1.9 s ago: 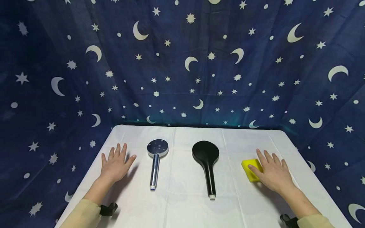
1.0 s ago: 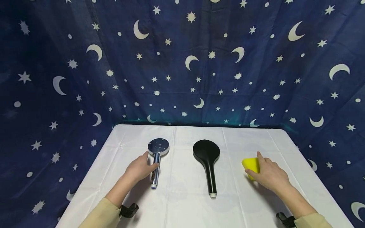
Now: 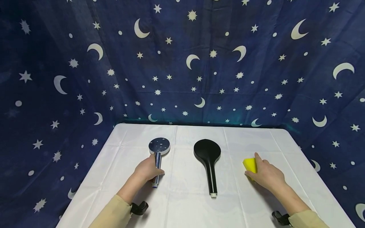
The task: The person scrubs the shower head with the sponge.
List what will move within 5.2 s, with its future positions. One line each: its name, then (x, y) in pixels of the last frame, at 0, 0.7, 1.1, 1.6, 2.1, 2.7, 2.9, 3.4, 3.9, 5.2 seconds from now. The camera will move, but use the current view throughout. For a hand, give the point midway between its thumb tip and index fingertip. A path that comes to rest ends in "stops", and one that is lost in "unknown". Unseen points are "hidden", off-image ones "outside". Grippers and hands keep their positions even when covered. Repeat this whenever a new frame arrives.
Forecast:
chrome shower head: (159, 153) (165, 138) (183, 135) (190, 135) (187, 134) (188, 145) (193, 138) (188, 145) (194, 137) (190, 133)
yellow sponge: (250, 166) (241, 149) (213, 134) (208, 127) (198, 134) (190, 130) (201, 117) (190, 128) (203, 117) (204, 114)
left hand: (159, 168) (163, 151) (175, 147) (183, 146) (183, 146) (186, 147) (185, 148) (185, 147) (184, 147) (183, 145)
right hand: (254, 164) (244, 144) (215, 134) (207, 126) (200, 135) (191, 129) (201, 119) (191, 131) (203, 121) (203, 118)

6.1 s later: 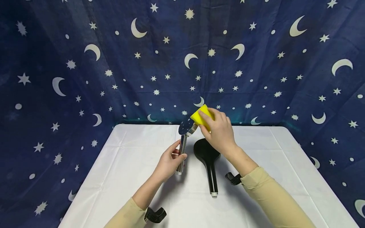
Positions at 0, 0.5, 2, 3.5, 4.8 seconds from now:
chrome shower head: (184, 132) (184, 147) (188, 138) (187, 136) (186, 128)
yellow sponge: (201, 116) (187, 134) (192, 124) (199, 137) (187, 141)
left hand: (185, 148) (186, 150) (187, 156) (187, 152) (188, 152)
right hand: (201, 120) (187, 141) (194, 127) (201, 130) (189, 147)

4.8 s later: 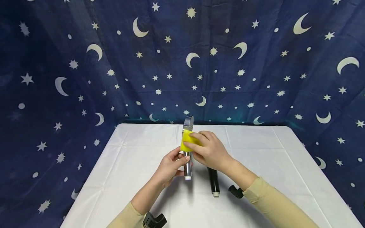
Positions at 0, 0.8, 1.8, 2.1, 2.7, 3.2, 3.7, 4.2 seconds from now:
chrome shower head: (188, 127) (187, 125) (189, 122) (186, 135) (186, 122) (187, 135) stops
yellow sponge: (188, 141) (187, 137) (185, 133) (191, 120) (184, 136) (192, 121) (205, 115) (198, 124)
left hand: (189, 152) (186, 149) (188, 150) (188, 153) (185, 151) (185, 153) (180, 150) (180, 147)
right hand: (190, 146) (188, 142) (188, 138) (193, 124) (186, 142) (194, 125) (205, 113) (199, 129)

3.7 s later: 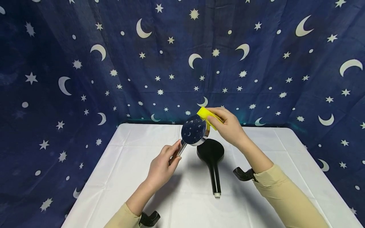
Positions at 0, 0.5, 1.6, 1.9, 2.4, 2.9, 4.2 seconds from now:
yellow sponge: (207, 116) (200, 125) (197, 118) (193, 123) (207, 115) (203, 119) (199, 118)
left hand: (182, 150) (182, 147) (180, 146) (181, 146) (179, 148) (180, 148) (191, 155)
right hand: (208, 113) (202, 130) (199, 124) (195, 128) (210, 117) (205, 123) (200, 123)

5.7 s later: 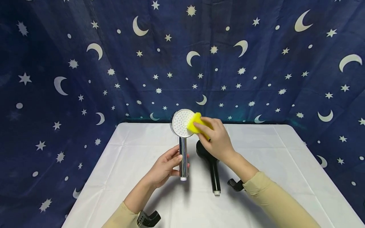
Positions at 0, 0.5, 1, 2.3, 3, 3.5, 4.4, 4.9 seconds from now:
yellow sponge: (196, 124) (195, 126) (183, 151) (198, 115) (201, 117) (199, 117) (183, 141) (186, 135)
right hand: (197, 130) (196, 132) (187, 155) (202, 118) (205, 115) (200, 122) (187, 147) (189, 140)

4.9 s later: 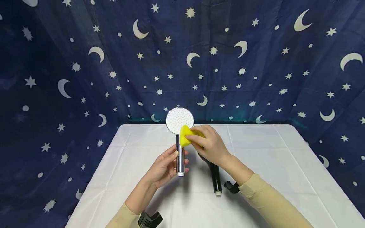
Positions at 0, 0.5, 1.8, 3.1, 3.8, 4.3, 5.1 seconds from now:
chrome shower head: (178, 129) (183, 134) (185, 138) (174, 129) (176, 131) (176, 136) (185, 143)
yellow sponge: (186, 136) (201, 118) (193, 127) (184, 151) (184, 135) (184, 137) (194, 122)
left hand: (182, 148) (185, 153) (187, 157) (180, 147) (185, 152) (188, 161) (187, 163)
right hand: (190, 140) (204, 123) (198, 134) (189, 157) (189, 140) (188, 141) (197, 127)

